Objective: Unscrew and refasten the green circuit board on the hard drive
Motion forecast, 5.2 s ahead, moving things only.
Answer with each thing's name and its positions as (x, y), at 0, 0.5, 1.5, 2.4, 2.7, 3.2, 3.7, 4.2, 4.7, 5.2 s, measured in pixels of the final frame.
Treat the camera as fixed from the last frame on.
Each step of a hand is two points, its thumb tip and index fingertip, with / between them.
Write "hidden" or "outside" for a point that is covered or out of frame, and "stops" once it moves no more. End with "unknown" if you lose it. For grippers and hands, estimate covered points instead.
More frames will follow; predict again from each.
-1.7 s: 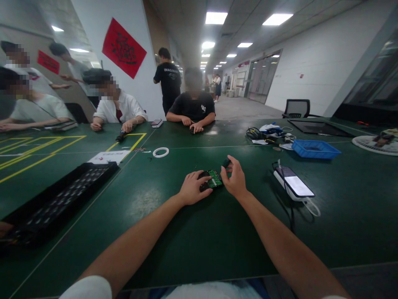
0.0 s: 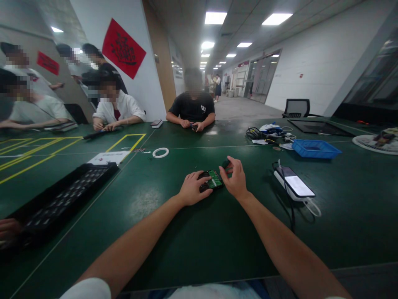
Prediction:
black hard drive with green circuit board: (210, 180) (208, 178) (214, 187) stops
dark-handled screwdriver: (225, 164) (226, 167) (231, 171) (234, 187) (235, 187) (235, 180) (231, 185) stops
left hand: (210, 191)/(211, 177) (211, 186)/(207, 173) (206, 180)/(204, 171) (197, 166)/(196, 167) (195, 166)/(195, 168) (200, 162)/(201, 164) (216, 168)/(217, 170) (217, 167)/(219, 170) (219, 168)/(222, 170) (220, 168)/(225, 167)
right hand: (222, 168)/(228, 156) (225, 168)/(225, 155) (228, 172)/(230, 168) (221, 174)/(224, 172) (221, 175)/(223, 173) (228, 167)/(230, 167) (220, 172)/(221, 172) (221, 171)/(220, 171) (222, 170)/(221, 170) (225, 169)/(224, 169)

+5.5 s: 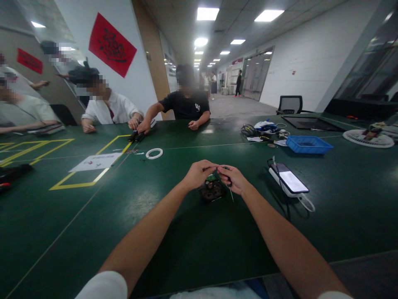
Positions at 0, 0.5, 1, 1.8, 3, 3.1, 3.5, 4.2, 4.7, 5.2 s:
dark-handled screwdriver: (229, 183) (230, 182) (231, 178) (234, 186) (233, 187) (232, 187) (231, 179) (229, 163) (226, 162) (225, 163)
left hand: (214, 168)/(220, 167) (212, 167)/(217, 167) (200, 168)/(203, 168) (209, 174)/(212, 172) (212, 181)/(212, 174) stops
right hand: (220, 168)/(219, 169) (220, 168)/(220, 170) (228, 165)/(228, 167) (219, 175)/(222, 174) (218, 179)/(219, 176) (218, 179)/(219, 176) (227, 167)/(226, 164) (227, 164)/(228, 153) (225, 164)/(229, 154) (223, 165)/(226, 155)

